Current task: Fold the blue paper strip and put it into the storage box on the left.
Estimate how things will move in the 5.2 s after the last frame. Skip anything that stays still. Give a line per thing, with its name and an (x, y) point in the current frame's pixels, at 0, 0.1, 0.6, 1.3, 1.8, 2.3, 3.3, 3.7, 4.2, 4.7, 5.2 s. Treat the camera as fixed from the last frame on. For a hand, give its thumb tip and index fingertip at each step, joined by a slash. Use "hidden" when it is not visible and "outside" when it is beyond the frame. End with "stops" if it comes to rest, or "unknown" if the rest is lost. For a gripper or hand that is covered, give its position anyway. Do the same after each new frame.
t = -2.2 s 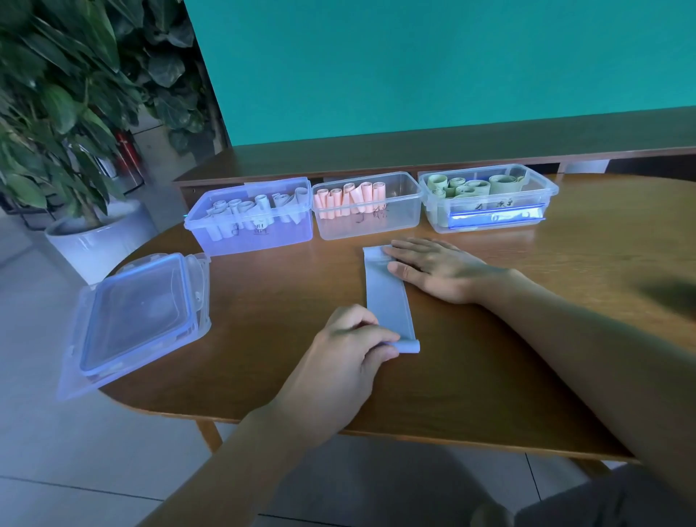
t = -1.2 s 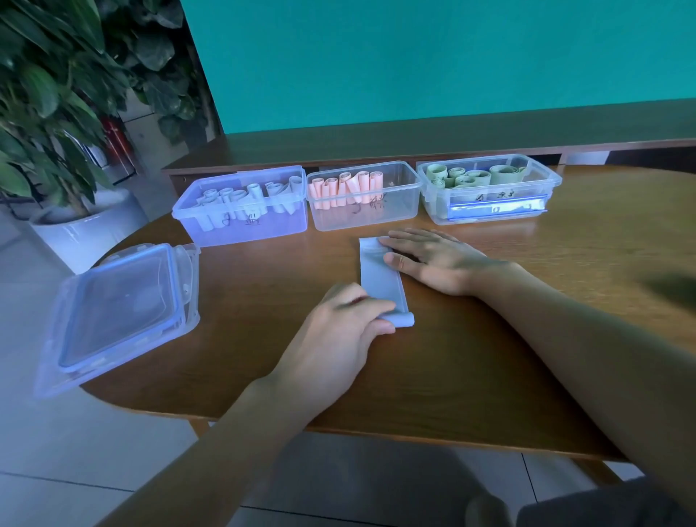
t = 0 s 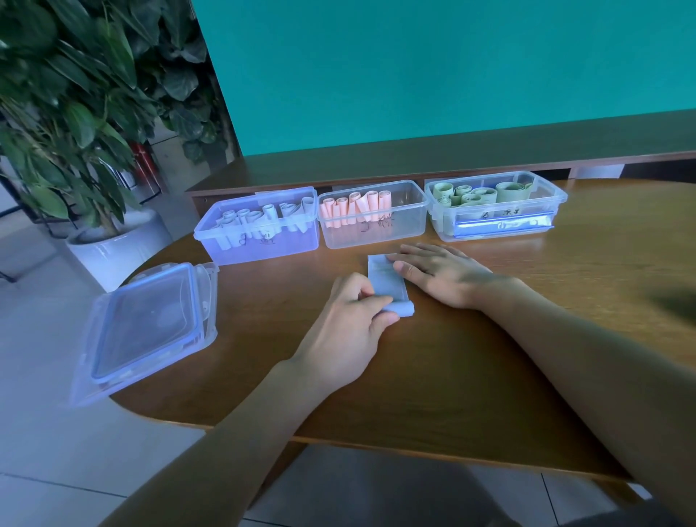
blue paper strip: (389, 286) (389, 286) (388, 281) (391, 276) (387, 264) (388, 260) (387, 256) (385, 258) (388, 257) (363, 248) (285, 206)
left hand: (392, 309)/(390, 294) (388, 303)/(389, 288) (389, 299)/(386, 290) (382, 285)/(380, 287) (386, 280)/(381, 278) (392, 279)/(380, 262) (376, 262)/(374, 256) (382, 261)/(375, 226) (379, 252)/(379, 250) (365, 250)/(363, 240) (280, 213)/(279, 204)
right hand: (398, 262)/(388, 253) (398, 262)/(388, 254) (399, 254)/(390, 253) (388, 254)/(391, 249) (391, 241)/(402, 234) (391, 240)/(401, 235) (388, 241)/(394, 235) (390, 245)/(388, 239) (385, 270)/(382, 251) (372, 253)/(362, 246) (302, 210)/(300, 203)

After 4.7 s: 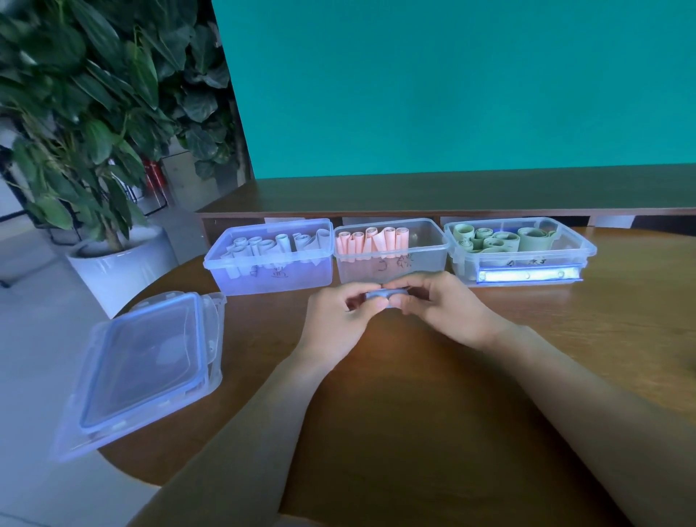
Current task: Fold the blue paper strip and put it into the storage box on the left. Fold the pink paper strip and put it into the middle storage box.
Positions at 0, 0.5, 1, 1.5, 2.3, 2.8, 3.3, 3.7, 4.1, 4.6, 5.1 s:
blue paper strip: (385, 293) (305, 243) (246, 232) (226, 269) (225, 267) (224, 269) (226, 268) (212, 263) hidden hidden hidden
left hand: (385, 294)/(383, 282) (298, 249)/(297, 240) (210, 222)/(211, 210) (195, 250)/(211, 250) (201, 252)/(213, 251) (201, 253)/(211, 250) (191, 244)/(203, 245) (185, 235)/(203, 231) (339, 256)/(345, 249) outside outside
right hand: (393, 298)/(382, 289) (320, 247)/(319, 240) (257, 227)/(260, 221) (239, 256)/(231, 251) (237, 250)/(231, 250) (236, 261)/(225, 257) (238, 256)/(230, 250) (249, 234)/(247, 232) (390, 288)/(395, 301) outside outside

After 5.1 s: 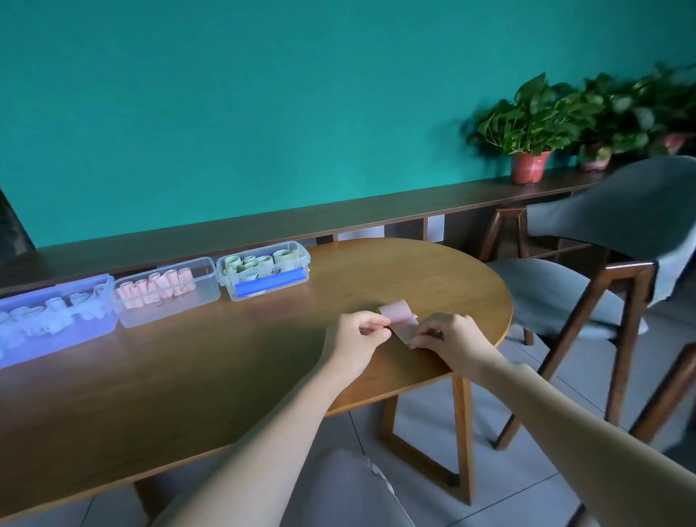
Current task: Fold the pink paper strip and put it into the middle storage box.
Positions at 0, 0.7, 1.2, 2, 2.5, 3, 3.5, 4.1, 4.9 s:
pink paper strip: (402, 322) (298, 319) (138, 349) (96, 314) (103, 338) (166, 354) (181, 366) (165, 362) (163, 376)
left hand: (387, 333)/(391, 323) (293, 252)/(287, 235) (117, 150)/(139, 154) (93, 155)/(112, 188) (101, 206)/(112, 216) (145, 289)/(149, 285) (151, 323)/(147, 314) (171, 417)/(167, 409) (169, 423)/(161, 427)
right hand: (414, 343)/(413, 347) (288, 228)/(299, 236) (152, 166)/(164, 178) (116, 184)/(102, 195) (121, 214)/(131, 219) (176, 281)/(175, 276) (191, 317)/(191, 319) (188, 417)/(189, 407) (189, 418)/(200, 419)

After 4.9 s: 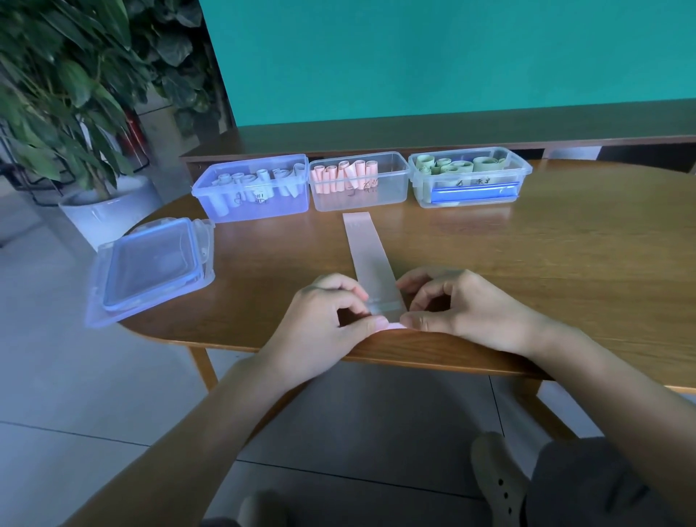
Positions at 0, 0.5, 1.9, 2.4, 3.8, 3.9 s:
pink paper strip: (371, 268) (369, 267) (370, 264) (369, 261) (367, 252) (366, 250)
left hand: (385, 319)/(372, 319) (379, 319)/(385, 324) (385, 313)/(384, 314) (379, 310)/(377, 306) (377, 290)/(376, 289) (375, 287)/(376, 287)
right hand: (403, 321)/(412, 326) (403, 324)/(392, 324) (393, 307)/(401, 304) (396, 307)/(399, 304) (392, 287)/(388, 288) (391, 288)/(385, 285)

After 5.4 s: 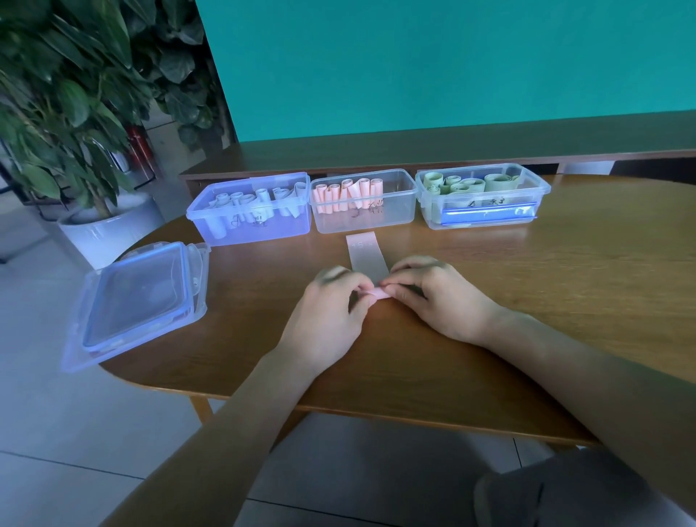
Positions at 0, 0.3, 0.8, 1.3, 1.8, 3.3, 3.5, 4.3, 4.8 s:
pink paper strip: (369, 265) (367, 260) (366, 256) (365, 252) (366, 247) (356, 233) (357, 223) (398, 175) (392, 189)
left hand: (370, 290)/(372, 289) (364, 278)/(368, 269) (364, 274)/(364, 269) (364, 261)/(368, 258) (362, 248)/(365, 247) (358, 234)/(356, 223) (358, 228)/(355, 219) (356, 214)/(345, 194) (365, 214)/(356, 200)
right hand: (389, 288)/(378, 287) (386, 284)/(377, 277) (385, 272)/(377, 269) (380, 258)/(372, 259) (376, 254)/(367, 250) (368, 229)/(358, 226) (366, 220)/(361, 212) (403, 166)/(403, 165) (389, 178)/(391, 177)

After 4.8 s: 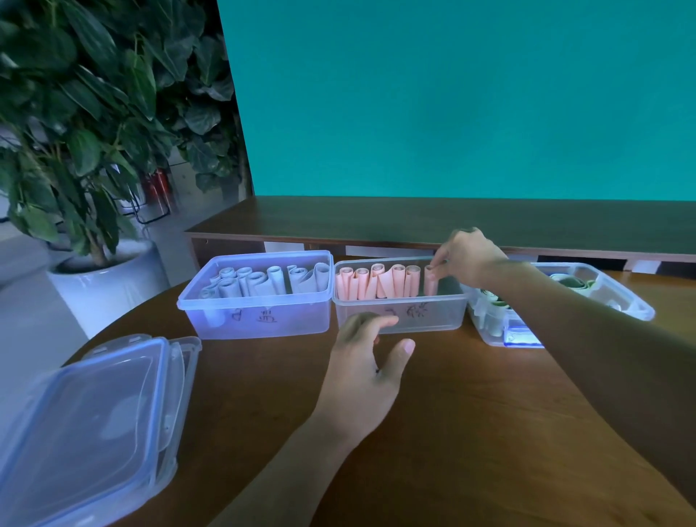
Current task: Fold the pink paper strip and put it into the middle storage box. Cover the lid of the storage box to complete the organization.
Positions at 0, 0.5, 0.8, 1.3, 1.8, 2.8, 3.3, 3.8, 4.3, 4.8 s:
clear lid with blue rim: (83, 430) (83, 430) (83, 430) (83, 430) (83, 430) (74, 431) (29, 342) (298, 297) (308, 259) (304, 270)
left hand: (410, 336)/(396, 308) (414, 338)/(398, 311) (414, 339)/(397, 312) (407, 337)/(392, 312) (311, 354)/(301, 327) outside/(68, 487) outside/(14, 406) (202, 271)/(227, 223) (288, 233)/(290, 196) (284, 240)/(285, 210)
right hand: (428, 268)/(430, 266) (425, 259)/(434, 258) (428, 264)/(440, 260) (443, 263)/(438, 257) (354, 314)/(359, 329) (144, 423)/(152, 429) (76, 342)/(77, 358) (478, 292)/(456, 335) (436, 314)/(428, 333) (410, 292)/(397, 313)

